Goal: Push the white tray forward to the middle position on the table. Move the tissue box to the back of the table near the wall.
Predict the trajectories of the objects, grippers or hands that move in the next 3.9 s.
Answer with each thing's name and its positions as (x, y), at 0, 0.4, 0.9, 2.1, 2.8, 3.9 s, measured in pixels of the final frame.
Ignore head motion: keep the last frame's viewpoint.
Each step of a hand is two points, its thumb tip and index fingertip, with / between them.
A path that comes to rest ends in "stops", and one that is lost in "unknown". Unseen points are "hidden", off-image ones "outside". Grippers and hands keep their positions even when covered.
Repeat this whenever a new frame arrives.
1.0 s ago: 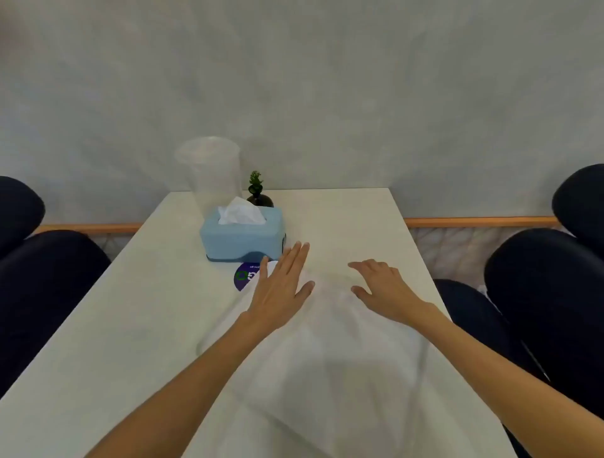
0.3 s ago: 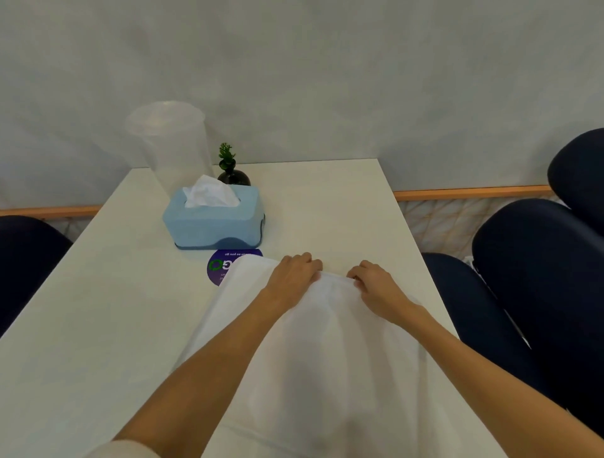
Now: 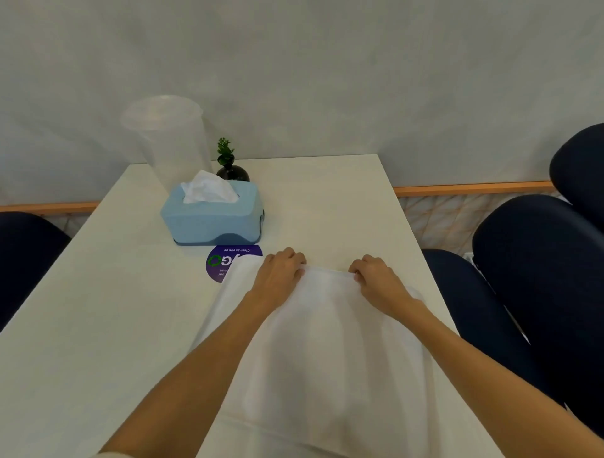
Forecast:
white plastic tray: (319, 348) (346, 341) (345, 340) (353, 320) (354, 291) (361, 281)
left hand: (301, 265)/(304, 258) (275, 284)/(273, 264) (232, 294)/(230, 280) (270, 287)/(267, 274) (288, 254)/(282, 253) (233, 183)/(233, 177)
right hand: (365, 274)/(354, 273) (396, 279)/(382, 269) (400, 280)/(394, 276) (425, 291)/(424, 292) (422, 274)/(422, 271) (346, 219)/(340, 211)

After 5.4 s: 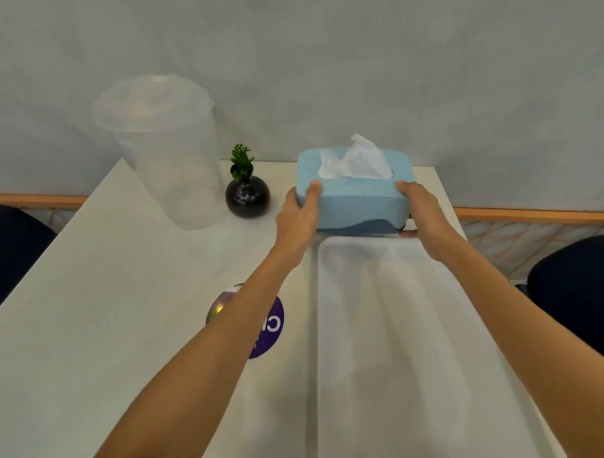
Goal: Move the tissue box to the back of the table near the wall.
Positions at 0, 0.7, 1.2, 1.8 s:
light blue tissue box: (356, 191) (374, 174) (377, 179) (394, 164)
left hand: (316, 181)/(311, 188) (339, 157)/(331, 175) (343, 164)/(334, 177) (358, 148)/(346, 163)
right hand: (400, 184)/(395, 187) (417, 159)/(413, 168) (420, 165)/(415, 175) (442, 148)/(435, 162)

